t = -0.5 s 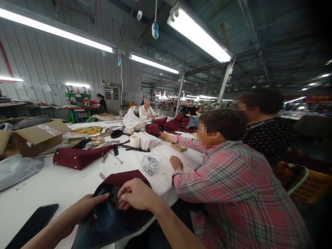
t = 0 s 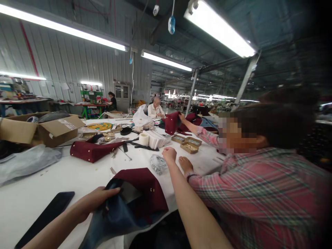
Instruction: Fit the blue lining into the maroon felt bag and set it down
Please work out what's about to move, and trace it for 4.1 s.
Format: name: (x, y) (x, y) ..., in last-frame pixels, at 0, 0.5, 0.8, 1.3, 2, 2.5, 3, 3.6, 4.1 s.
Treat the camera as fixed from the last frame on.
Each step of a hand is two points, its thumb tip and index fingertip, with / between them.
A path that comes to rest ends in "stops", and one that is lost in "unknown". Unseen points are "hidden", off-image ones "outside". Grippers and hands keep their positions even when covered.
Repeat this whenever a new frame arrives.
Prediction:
maroon felt bag with blue lining: (130, 202) (129, 200) (127, 208) (126, 204) (120, 209) (121, 223) (123, 227) (126, 232) (127, 239)
left hand: (121, 187)/(118, 198) (120, 187)/(116, 195) (121, 190)/(118, 194) (116, 193)/(117, 194) (135, 217)/(134, 212) (138, 218)/(133, 194) (136, 215)/(128, 191) (135, 216)/(135, 200) unknown
right hand: (164, 151)/(162, 150) (147, 155)/(146, 155) (127, 190)/(121, 163) (123, 184)/(119, 182) (123, 179)/(119, 180) (126, 185)/(124, 185) (130, 186)/(127, 185) (128, 193)/(126, 189) (126, 196)/(120, 198)

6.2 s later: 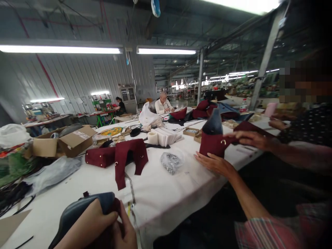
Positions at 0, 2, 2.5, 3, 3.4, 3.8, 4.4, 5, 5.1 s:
maroon felt bag with blue lining: (93, 220) hidden hidden (145, 133) (138, 136) (137, 135) (137, 136) (133, 137) (133, 137)
small gold stud: hidden hidden hidden (191, 122) (147, 127) (142, 132) (140, 132) stops

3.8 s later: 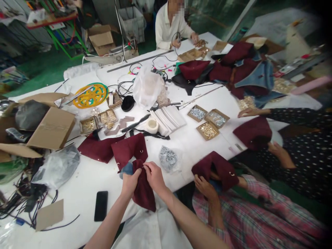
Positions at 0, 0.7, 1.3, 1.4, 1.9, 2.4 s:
maroon felt bag with blue lining: (140, 184) (139, 184) (135, 186) (135, 186) (133, 186) (132, 180)
small gold stud: (143, 165) (141, 164) (139, 165) (138, 165) (137, 167) hidden
left hand: (140, 168)/(138, 167) (138, 167)/(137, 168) (136, 167)/(132, 171) (136, 167)/(132, 171) (136, 167)/(134, 167) (128, 167)/(130, 164)
right hand: (146, 167)/(142, 166) (143, 167)/(139, 164) (141, 167)/(138, 165) (141, 167)/(137, 166) (139, 169)/(135, 167) (149, 161)/(147, 160)

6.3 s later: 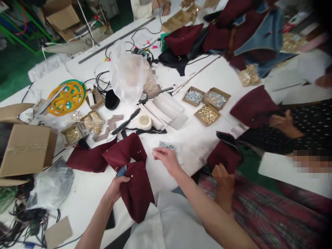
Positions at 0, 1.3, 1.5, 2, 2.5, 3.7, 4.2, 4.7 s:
maroon felt bag with blue lining: (136, 190) (128, 200) (130, 201) (119, 186) (135, 185) (126, 202) (131, 194) (132, 191)
left hand: (130, 178)/(132, 174) (127, 192)/(130, 183) (129, 193)/(131, 186) unknown

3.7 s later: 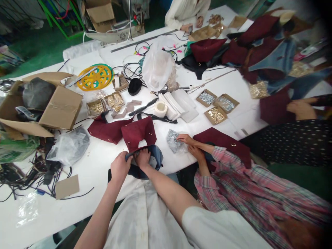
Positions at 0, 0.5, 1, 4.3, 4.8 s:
maroon felt bag with blue lining: (141, 162) (142, 161) (144, 159) (148, 166) (147, 164)
left hand: (130, 157)/(128, 155) (126, 153)/(125, 153) (126, 153)/(127, 152) (147, 165)/(152, 158) (147, 167)/(151, 162)

